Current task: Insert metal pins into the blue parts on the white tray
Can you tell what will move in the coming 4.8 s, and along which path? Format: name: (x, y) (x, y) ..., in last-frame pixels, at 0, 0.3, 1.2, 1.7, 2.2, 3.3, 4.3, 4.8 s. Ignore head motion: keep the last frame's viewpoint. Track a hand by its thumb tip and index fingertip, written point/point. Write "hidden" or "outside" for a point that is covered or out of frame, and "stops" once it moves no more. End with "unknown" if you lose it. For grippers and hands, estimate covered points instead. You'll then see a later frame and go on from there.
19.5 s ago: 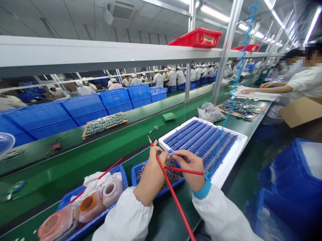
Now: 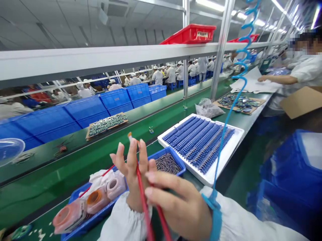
wide red-handled brush: (142, 194) (85, 177) (117, 184) (171, 173) (173, 179) (155, 175) (158, 173) (160, 173)
thin red-handled brush: (156, 204) (118, 173) (137, 165) (167, 171) (170, 172) (164, 180) (166, 179) (167, 178)
handful of metal pins: hidden hidden (166, 175) (166, 159) (169, 160) (163, 168) (166, 168) (168, 168)
metal pin: hidden hidden hidden hidden (174, 158) (198, 146) (193, 147) hidden
left hand: (149, 160)/(143, 143) (136, 148)/(125, 129) (142, 152)/(151, 144) (159, 162)/(166, 158) (163, 162)/(167, 160) (161, 170)/(164, 166) (164, 164)/(164, 165) (163, 166)/(166, 162)
right hand: (166, 196)/(152, 195) (167, 173)/(167, 168) (168, 175)/(165, 176) (170, 159)/(167, 156) (177, 159)/(173, 157) (201, 146)/(198, 146) (195, 148)/(191, 144) (174, 153)/(173, 160)

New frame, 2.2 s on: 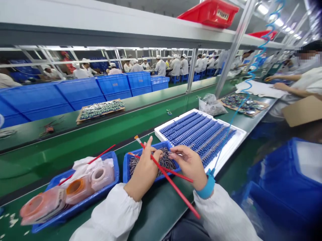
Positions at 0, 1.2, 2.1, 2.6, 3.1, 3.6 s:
wide red-handled brush: (166, 175) (147, 169) (150, 167) (152, 168) (150, 166) (150, 166)
thin red-handled brush: (164, 168) (155, 175) (159, 174) stops
handful of metal pins: (164, 155) (156, 162) (160, 162) stops
metal pin: (170, 153) (195, 143) (191, 144) hidden hidden hidden
metal pin: hidden hidden hidden (165, 157) (197, 143) (196, 144)
left hand: (158, 156)/(162, 154) (154, 164)/(157, 160) (158, 158)/(157, 159) (156, 160)/(161, 157) (161, 155)/(159, 154) (158, 160)/(158, 156)
right hand: (174, 155)/(170, 152) (198, 143)/(196, 143) (192, 145)/(190, 140) (171, 148)/(169, 155) (199, 143)/(197, 143) (198, 143)/(197, 143)

